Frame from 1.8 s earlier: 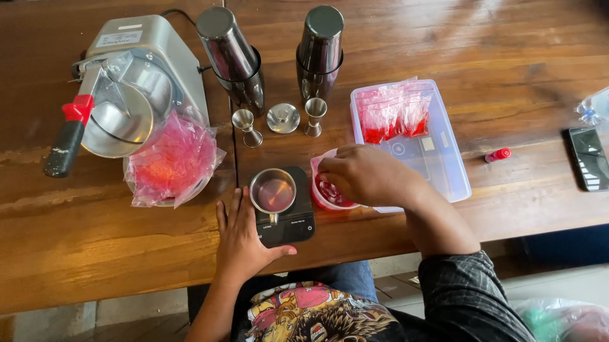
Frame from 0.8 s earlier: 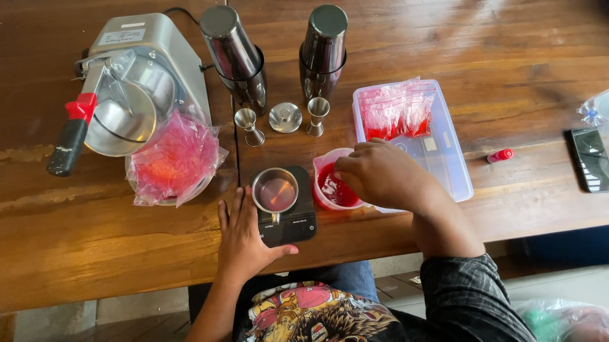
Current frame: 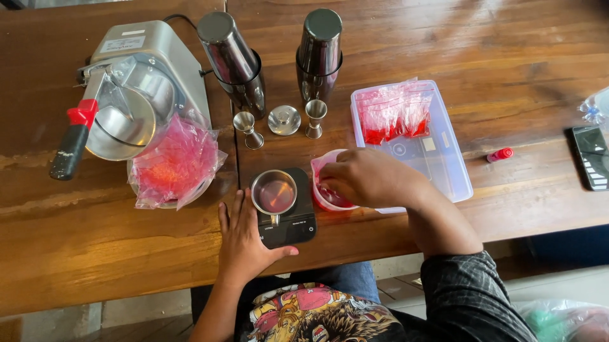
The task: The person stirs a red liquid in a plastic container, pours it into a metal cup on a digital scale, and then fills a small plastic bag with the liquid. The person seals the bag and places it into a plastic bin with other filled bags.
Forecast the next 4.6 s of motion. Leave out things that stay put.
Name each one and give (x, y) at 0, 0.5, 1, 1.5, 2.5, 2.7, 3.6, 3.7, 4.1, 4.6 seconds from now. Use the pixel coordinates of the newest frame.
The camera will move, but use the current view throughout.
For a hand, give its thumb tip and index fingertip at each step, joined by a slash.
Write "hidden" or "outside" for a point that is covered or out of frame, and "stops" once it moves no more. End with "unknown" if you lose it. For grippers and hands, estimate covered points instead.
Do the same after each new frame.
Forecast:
right hand: (325, 184)/(325, 184) (330, 176)/(326, 175) (338, 170)/(335, 174) (337, 169)/(333, 175) (342, 184)/(349, 189) (339, 170)/(338, 175) (333, 184)/(335, 191) (342, 182)/(348, 186) (328, 186)/(326, 192) (327, 175)/(325, 177)

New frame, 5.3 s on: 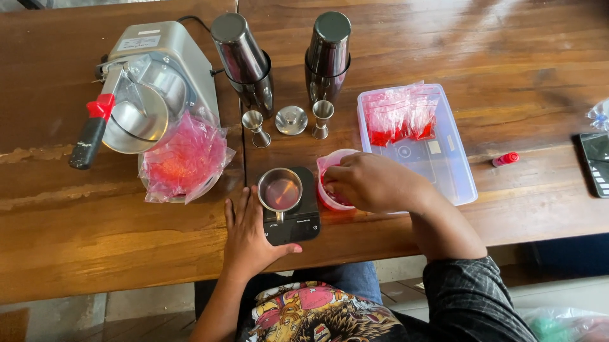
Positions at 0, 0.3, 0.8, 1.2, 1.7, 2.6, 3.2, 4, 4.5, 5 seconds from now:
right hand: (331, 187)/(331, 189) (350, 173)/(350, 179) (343, 183)/(342, 187) (331, 187)/(330, 192) (335, 173)/(337, 178) (355, 173)/(350, 177) (346, 170)/(343, 174) (343, 188)/(341, 190) (345, 188)/(341, 192) (336, 186)/(332, 192)

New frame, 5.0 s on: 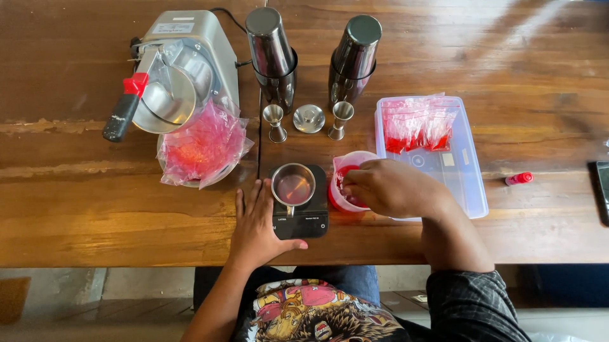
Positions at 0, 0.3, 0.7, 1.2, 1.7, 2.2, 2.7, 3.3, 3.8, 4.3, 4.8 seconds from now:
small stirring spoon: (346, 188) (351, 181) (350, 189) (347, 188) (343, 184) (345, 182) (352, 179) (349, 178) (354, 176) (355, 182) (350, 187)
left hand: (309, 251)/(271, 182) (309, 250)/(270, 183) (303, 260)/(263, 187) (257, 201)/(249, 164) (263, 200)/(256, 166) stops
right hand: (350, 187)/(345, 193) (356, 175)/(355, 178) (356, 189)/(357, 192) (351, 188)/(346, 192) (347, 182)/(345, 183) (349, 175)/(348, 177) (361, 173)/(356, 176) (357, 171)/(354, 175) (359, 169)/(360, 173) (360, 180)/(361, 181) (355, 183)/(352, 190)

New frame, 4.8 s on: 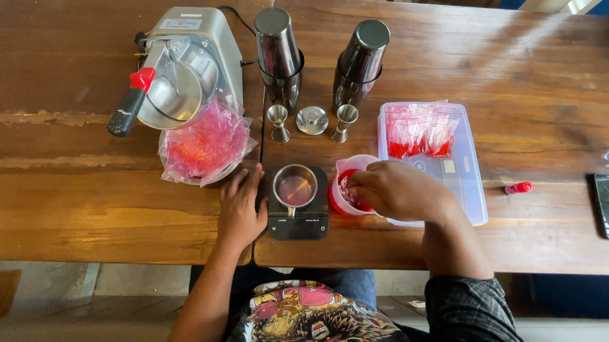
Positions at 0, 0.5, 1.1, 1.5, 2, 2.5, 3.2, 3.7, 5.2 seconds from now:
right hand: (357, 187)/(353, 193) (351, 188)/(346, 190) (351, 187)/(347, 191) (360, 174)/(356, 178) (358, 181)/(353, 185) (354, 186)/(355, 191) (362, 184)/(358, 189) (350, 192)/(352, 194) (354, 175)/(352, 177)

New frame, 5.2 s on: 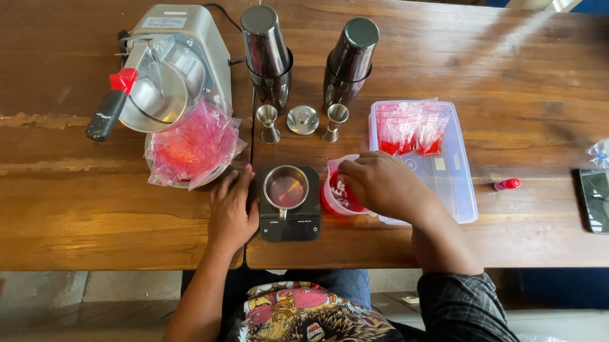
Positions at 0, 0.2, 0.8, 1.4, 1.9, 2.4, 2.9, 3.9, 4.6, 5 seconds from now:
small stirring spoon: (341, 182) (336, 192) (336, 193) (336, 191) (342, 181) (352, 184) (346, 195) (341, 188) (341, 188) (347, 183)
left hand: (256, 201)/(249, 166) (255, 201)/(248, 166) (255, 200)/(249, 166) (255, 200)/(250, 166) (255, 202)/(248, 166) (255, 202)/(248, 165) (254, 199)/(249, 166) (256, 201)/(251, 167) (256, 195)/(247, 168) (255, 176)/(260, 157)
right hand: (345, 176)/(343, 178) (339, 192)/(336, 193) (338, 192)/(336, 198) (340, 192)/(337, 194) (347, 175)/(344, 178) (360, 180)/(357, 185) (352, 193)/(346, 196) (346, 181)/(339, 184) (343, 181)/(343, 182) (352, 171)/(359, 180)

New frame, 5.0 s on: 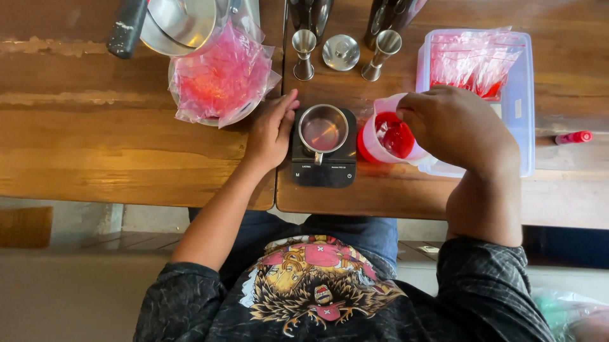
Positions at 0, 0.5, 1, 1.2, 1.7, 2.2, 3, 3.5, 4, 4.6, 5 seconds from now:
small stirring spoon: (397, 123) (385, 132) (391, 134) (397, 126) (388, 134) (391, 138) (395, 135) (397, 139) (390, 131) (386, 133) (394, 121)
left hand: (290, 113)/(296, 91) (310, 89)/(318, 78) (313, 95)/(319, 90) stops
right hand: (405, 109)/(411, 120) (388, 127)/(389, 130) (396, 133)/(393, 134) (404, 125)/(402, 123) (392, 133)/(391, 135) (395, 134)/(393, 136) (405, 144)/(405, 140) (406, 140)/(406, 143) (394, 136)/(391, 136) (393, 135)/(391, 136) (400, 125)/(400, 126)

